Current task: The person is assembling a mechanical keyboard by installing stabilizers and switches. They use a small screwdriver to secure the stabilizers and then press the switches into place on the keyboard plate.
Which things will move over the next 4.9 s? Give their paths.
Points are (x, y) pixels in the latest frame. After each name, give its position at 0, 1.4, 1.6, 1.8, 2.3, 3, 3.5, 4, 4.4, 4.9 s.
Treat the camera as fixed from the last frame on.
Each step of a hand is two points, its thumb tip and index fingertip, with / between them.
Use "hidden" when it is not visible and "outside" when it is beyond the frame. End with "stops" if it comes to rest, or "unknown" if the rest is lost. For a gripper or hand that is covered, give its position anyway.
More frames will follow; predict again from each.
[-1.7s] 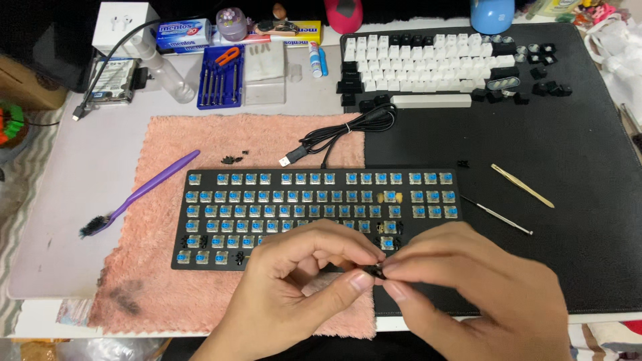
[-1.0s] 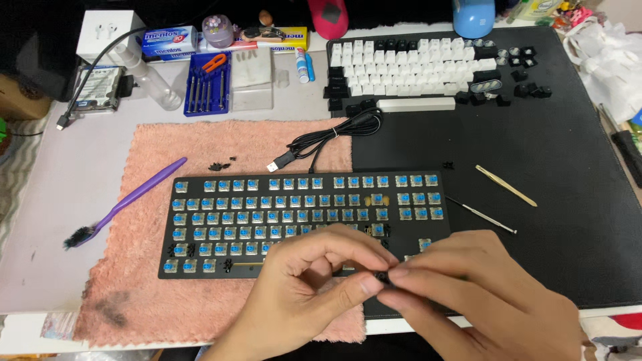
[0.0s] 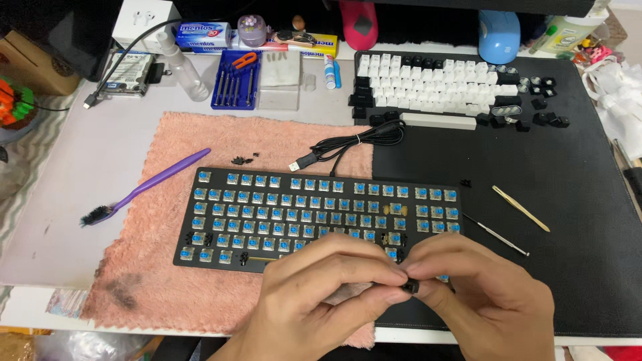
small black stabilizer piece: (410, 286) hidden (400, 275) (391, 260) (373, 234) (381, 233) (379, 224) (384, 232) (384, 236) (382, 238)
small silver screwdriver: (498, 236) (498, 236) (498, 236) (498, 236) (498, 236) (528, 216) (458, 193) (439, 199) (430, 194) (433, 192)
left hand: (401, 298)/(402, 276) (395, 291)/(412, 274) (390, 283)/(405, 266) (388, 278)/(400, 263) (370, 243)/(369, 235) (381, 241)/(378, 233) (380, 231)/(376, 223) (383, 237)/(378, 234) (383, 242)/(378, 239) (381, 246)/(377, 240)
right hand: (413, 283)/(409, 277) (423, 269)/(410, 264) (418, 271)/(403, 265) (417, 266)/(400, 256) (469, 222)/(464, 209) (537, 228)/(536, 216) (451, 197)/(438, 188) (428, 206)/(428, 203) (417, 195)/(430, 211) (423, 193)/(433, 214)

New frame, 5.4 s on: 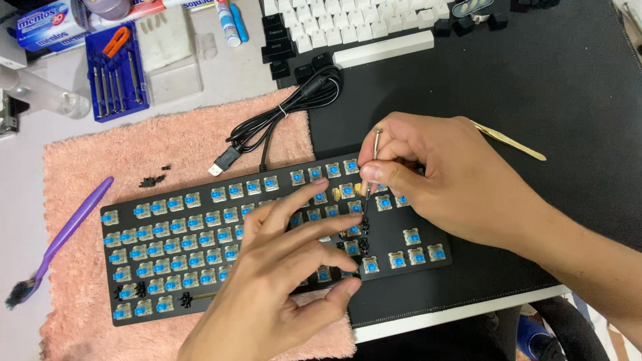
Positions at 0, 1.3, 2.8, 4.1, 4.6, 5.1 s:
small silver screwdriver: (371, 173) (374, 176) (476, 170) stops
left hand: (359, 282)/(350, 275) (365, 281)/(354, 276) (330, 242)/(329, 232) (340, 241)/(340, 238) (340, 243)/(336, 234) (336, 247)/(331, 242)
right hand: (368, 165)/(383, 187) (367, 168)/(389, 200) (371, 237)/(368, 226) (367, 236)/(364, 232) (370, 237)/(365, 234) (368, 242)/(364, 243)

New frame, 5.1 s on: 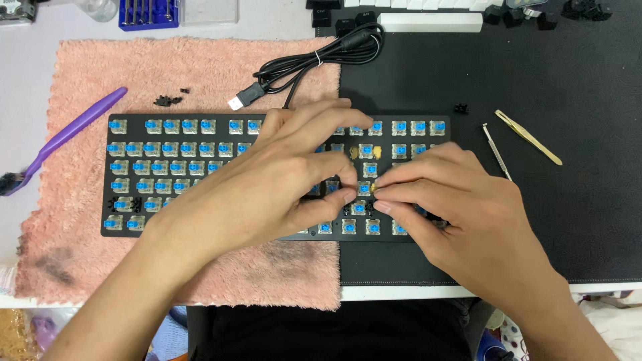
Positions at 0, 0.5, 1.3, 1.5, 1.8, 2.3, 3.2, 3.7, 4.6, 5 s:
small silver screwdriver: (500, 158) (500, 158) (500, 158) (500, 158) (500, 158) (500, 158) (500, 158) (496, 157) (413, 201) (387, 202)
left hand: (349, 199)/(344, 195) (357, 196)/(344, 198) (348, 181)/(366, 162) (353, 191)/(367, 150) (349, 193)/(377, 126) (346, 193)/(386, 109) (345, 241)/(355, 177) (348, 240)/(355, 181) (341, 241)/(343, 178) (343, 240)/(343, 178)
right hand: (382, 202)/(378, 201) (382, 195)/(378, 192) (392, 189)/(378, 193) (390, 187)/(378, 195) (383, 188)/(383, 188) (390, 195)/(375, 193) (499, 180)/(501, 182) (505, 166)/(506, 165) (396, 203)/(393, 196) (375, 207)/(377, 195)

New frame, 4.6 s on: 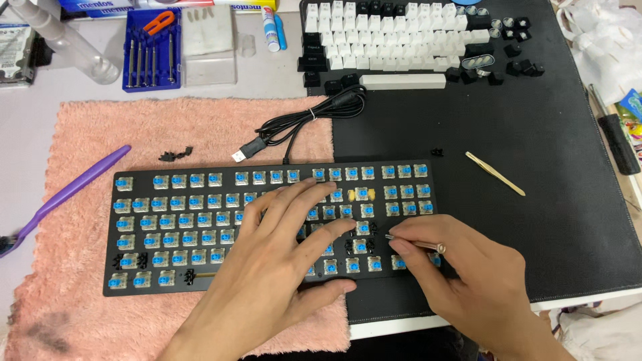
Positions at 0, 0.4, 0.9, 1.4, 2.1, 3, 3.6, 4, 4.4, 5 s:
small silver screwdriver: (413, 242) (390, 244) (415, 243) (381, 238) (465, 220) (477, 206) stops
gold tweezers: (496, 173) (496, 173) (496, 173) (496, 173) (496, 173) (498, 173) (423, 239) (408, 239) (400, 232) (397, 229)
left hand: (351, 282)/(349, 224) (353, 282)/(349, 224) (351, 284)/(349, 225) (350, 284)/(349, 223) (351, 286)/(345, 228) (352, 287)/(351, 218) (348, 227)/(378, 161) (348, 236)/(376, 160) (351, 232)/(376, 166) (350, 230)/(378, 165)
right hand: (398, 244)/(395, 238) (380, 249)/(381, 238) (397, 241)/(391, 246) (362, 243)/(369, 238) (441, 224)/(445, 216) (491, 170)/(489, 167) (415, 247)/(411, 225) (408, 243)/(401, 232) (405, 239)/(397, 227) (405, 231)/(395, 224)

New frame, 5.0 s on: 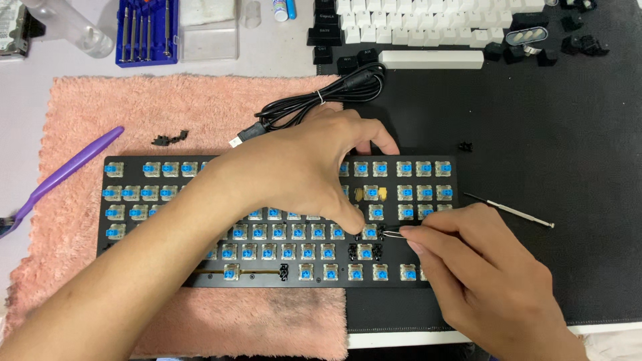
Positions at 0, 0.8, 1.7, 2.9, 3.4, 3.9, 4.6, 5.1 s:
small silver screwdriver: (511, 211) (511, 211) (511, 211) (511, 211) (525, 223) (485, 251) hidden hidden
gold tweezers: (411, 236) (411, 235) (410, 238) (502, 176) (504, 183) stops
left hand: (356, 233)/(396, 158) (357, 227)/(396, 160) (352, 227)/(392, 160) (364, 274)/(361, 203) (359, 226)/(354, 207) (361, 278)/(348, 226) (353, 289)/(346, 228) (348, 288)/(343, 228)
right hand: (420, 239)/(409, 229) (419, 240)/(409, 228) (389, 250)/(385, 242) (508, 182)/(511, 164) (532, 225)/(538, 226) (488, 242)/(477, 251) (374, 277)/(372, 270) (392, 229)/(371, 215)

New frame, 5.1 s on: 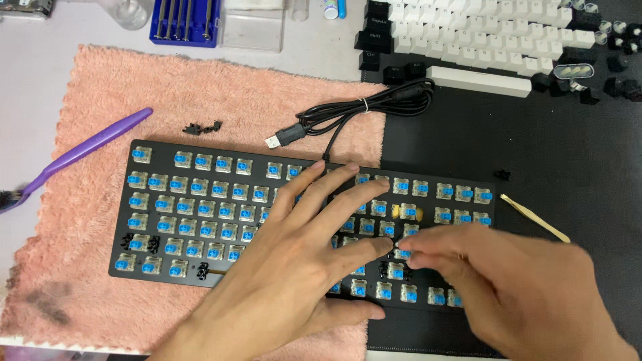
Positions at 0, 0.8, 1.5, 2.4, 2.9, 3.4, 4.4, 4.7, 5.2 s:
small silver screwdriver: hidden (511, 294) (515, 289) (429, 283) (428, 218) (410, 204) (501, 277) stops
left hand: (385, 313)/(386, 251) (389, 315)/(390, 248) (392, 315)/(395, 246) (388, 320)/(389, 250) (387, 319)/(390, 249) (384, 318)/(389, 246) (390, 312)/(394, 243) (393, 313)/(399, 246) (406, 315)/(419, 244)
right hand: (432, 257)/(411, 239) (504, 290)/(511, 276) (493, 292)/(493, 273) (413, 282)/(410, 279) (411, 224)/(411, 234) (392, 205)/(404, 222) (483, 273)/(483, 263) stops

